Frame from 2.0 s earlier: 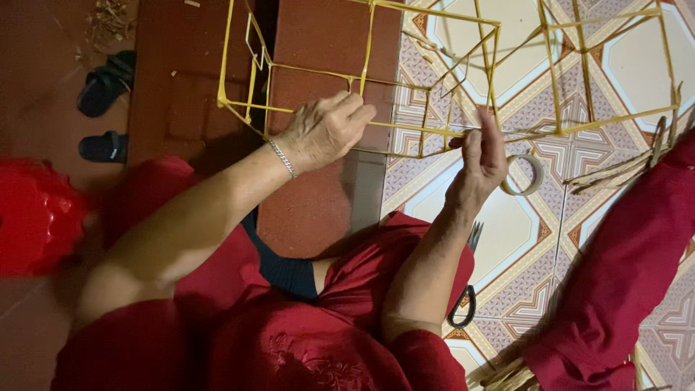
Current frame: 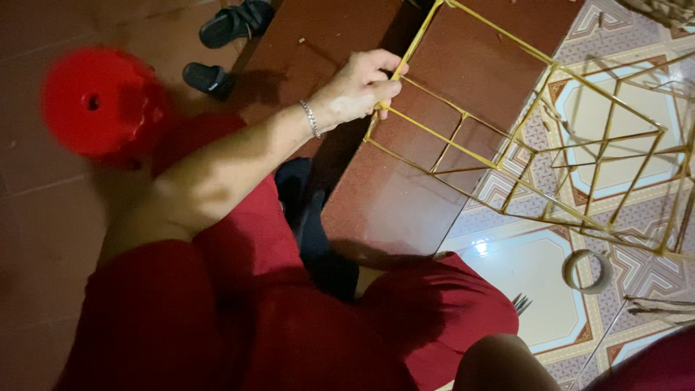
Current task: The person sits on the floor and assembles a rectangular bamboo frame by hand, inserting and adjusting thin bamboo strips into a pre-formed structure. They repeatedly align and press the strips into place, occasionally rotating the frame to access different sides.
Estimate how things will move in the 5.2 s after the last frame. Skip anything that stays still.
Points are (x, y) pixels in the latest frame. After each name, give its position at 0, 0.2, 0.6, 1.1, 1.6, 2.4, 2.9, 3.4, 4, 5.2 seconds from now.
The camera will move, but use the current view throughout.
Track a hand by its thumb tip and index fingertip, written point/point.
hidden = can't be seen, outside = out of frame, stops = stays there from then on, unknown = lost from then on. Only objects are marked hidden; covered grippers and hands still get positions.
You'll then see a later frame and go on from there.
yellow rectangular bamboo frame: (516, 125) (518, 128) (551, 134) (552, 127) (547, 127) (545, 130) (551, 101) (534, 123) (530, 121) (539, 120)
left hand: (397, 88)/(404, 75) (401, 91)/(407, 84) (420, 138)/(429, 106) (419, 120)/(417, 130) (427, 120)/(394, 128) (436, 77)/(432, 83) (451, 74)/(452, 79) (478, 175)/(481, 171) (476, 181)/(475, 175) (489, 199)/(505, 194)

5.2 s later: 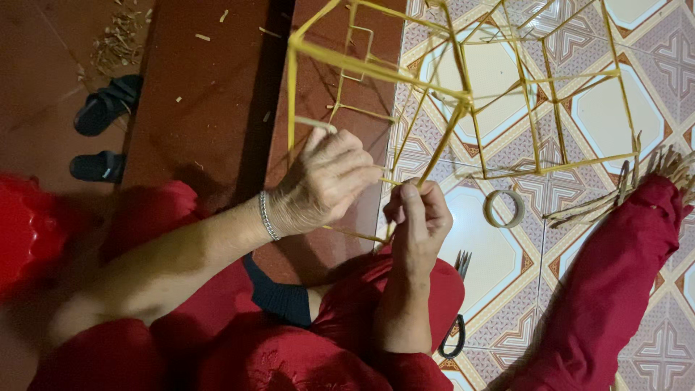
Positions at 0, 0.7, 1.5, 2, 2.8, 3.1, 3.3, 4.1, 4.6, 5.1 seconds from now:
yellow rectangular bamboo frame: (380, 98) (401, 104) (390, 100) (383, 98) (323, 61) (362, 81) (371, 88) (361, 101) stops
left hand: (367, 180)/(377, 170) (350, 163)/(351, 148) (332, 146)/(332, 141) (366, 213)/(358, 198) (276, 64)/(292, 73) (269, 63)/(289, 76) (277, 68)/(293, 83) (303, 131)/(295, 113) (348, 164)/(337, 164) (345, 158)/(337, 159)
right hand: (411, 187)/(404, 195) (431, 177)/(422, 187) (410, 176)/(400, 174) (412, 178)/(397, 175) (379, 156)/(384, 138) (379, 160)/(385, 155) (378, 162)/(385, 163) (354, 169)/(356, 160) (354, 171)/(356, 172) (358, 175)/(357, 171)

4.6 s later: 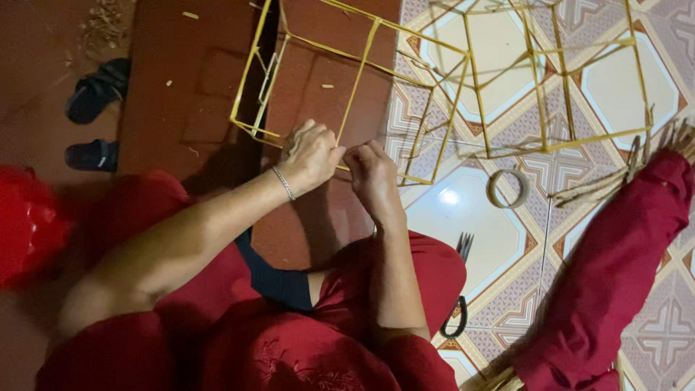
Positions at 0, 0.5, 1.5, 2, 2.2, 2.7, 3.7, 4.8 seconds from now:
yellow rectangular bamboo frame: (353, 87) (354, 84) (361, 86) (372, 69) (383, 51) (401, 21) outside (384, 117)
yellow rectangular bamboo frame: (552, 74) (552, 74) (552, 74) (552, 74) (552, 74) (576, 67) (563, 94) (346, 147)
left hand: (343, 148)/(332, 149) (340, 142)/(332, 144) (364, 107)/(349, 115) (367, 84)/(369, 79) (368, 70)/(373, 40) (381, 80)/(363, 32) (281, 16)/(297, 23) (241, 158)/(233, 120)
right hand: (349, 156)/(351, 157) (354, 160)/(352, 156) (450, 152)/(477, 138) (493, 142)/(512, 136) (549, 148)/(561, 159) (569, 127)/(561, 124) (611, 274)/(594, 264) (434, 212)/(431, 198)

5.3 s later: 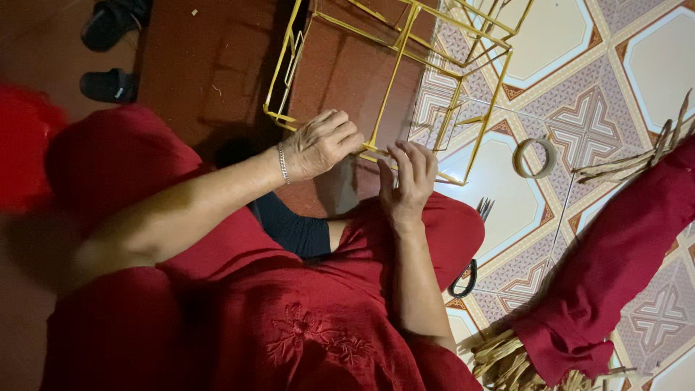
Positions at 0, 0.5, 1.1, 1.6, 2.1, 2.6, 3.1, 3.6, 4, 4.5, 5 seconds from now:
yellow rectangular bamboo frame: (389, 85) (390, 87) (391, 87) (393, 83) (395, 81) (366, 78) (337, 109) stops
left hand: (351, 150)/(352, 143) (350, 152)/(354, 144) (357, 141)/(361, 144) (376, 134)/(369, 134) (388, 117)/(364, 135) (343, 103)/(346, 99) (343, 115)/(320, 128) (409, 74)/(402, 76) (402, 74)/(404, 73) (418, 72)/(403, 97) (329, 125)/(323, 126)
right hand: (387, 160)/(396, 149) (376, 151)/(384, 147) (380, 147)/(383, 147) (381, 145)/(386, 147) (487, 163)/(495, 155) (420, 172)/(421, 189) (450, 149)/(442, 140) (443, 152)/(433, 144) (444, 151)/(434, 145) (445, 150)/(440, 142) (446, 151)/(441, 142)

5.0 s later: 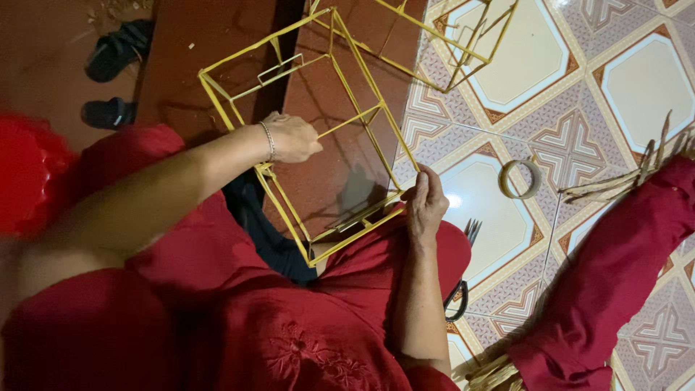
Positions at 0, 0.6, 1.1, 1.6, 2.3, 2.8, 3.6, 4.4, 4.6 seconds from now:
yellow rectangular bamboo frame: (315, 136) (316, 136) (321, 133) (321, 135) (326, 133) (331, 128) (321, 131) stops
left hand: (309, 150)/(304, 152) (273, 175)/(255, 177) (298, 157)/(290, 118) (244, 167)/(259, 166) (277, 171)/(277, 181) (288, 162)/(290, 182) (215, 70)/(234, 68) (230, 81)/(253, 92) (240, 85)/(249, 105)
right hand: (422, 175)/(418, 166) (428, 173)/(423, 165) (430, 173)/(418, 168) (435, 176)/(420, 169) (439, 171)/(424, 167) (442, 169)/(425, 165) (434, 169)/(418, 165) stops

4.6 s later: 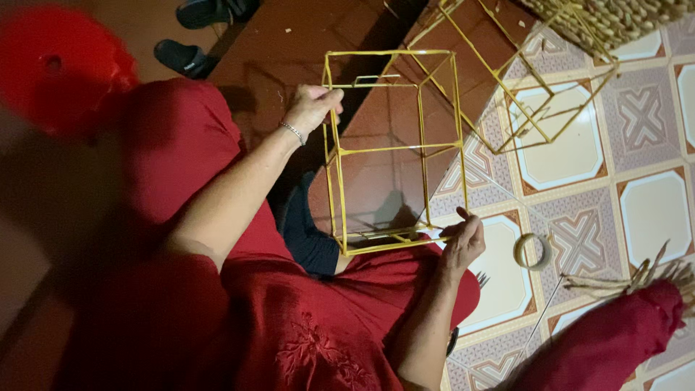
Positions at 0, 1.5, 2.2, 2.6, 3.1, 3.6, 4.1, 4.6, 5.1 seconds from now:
yellow rectangular bamboo frame: (395, 150) (443, 158) (418, 172) (429, 150) (431, 157) (432, 153) (434, 146) (439, 136) (440, 140)
left hand: (347, 85)/(344, 103) (404, 128)/(415, 121) (475, 135)/(484, 135) (437, 153)/(456, 141) (379, 197)/(381, 191) (384, 199)/(389, 199) (391, 199)/(385, 197) (404, 194)/(400, 194) (405, 179)/(409, 176)
right hand: (477, 216)/(459, 209) (439, 241)/(438, 230) (370, 225)/(349, 217) (391, 198)/(364, 190) (409, 229)/(416, 226) (401, 205)/(406, 205) (403, 202)/(406, 210) (417, 192)/(427, 190) (421, 178)/(419, 193)

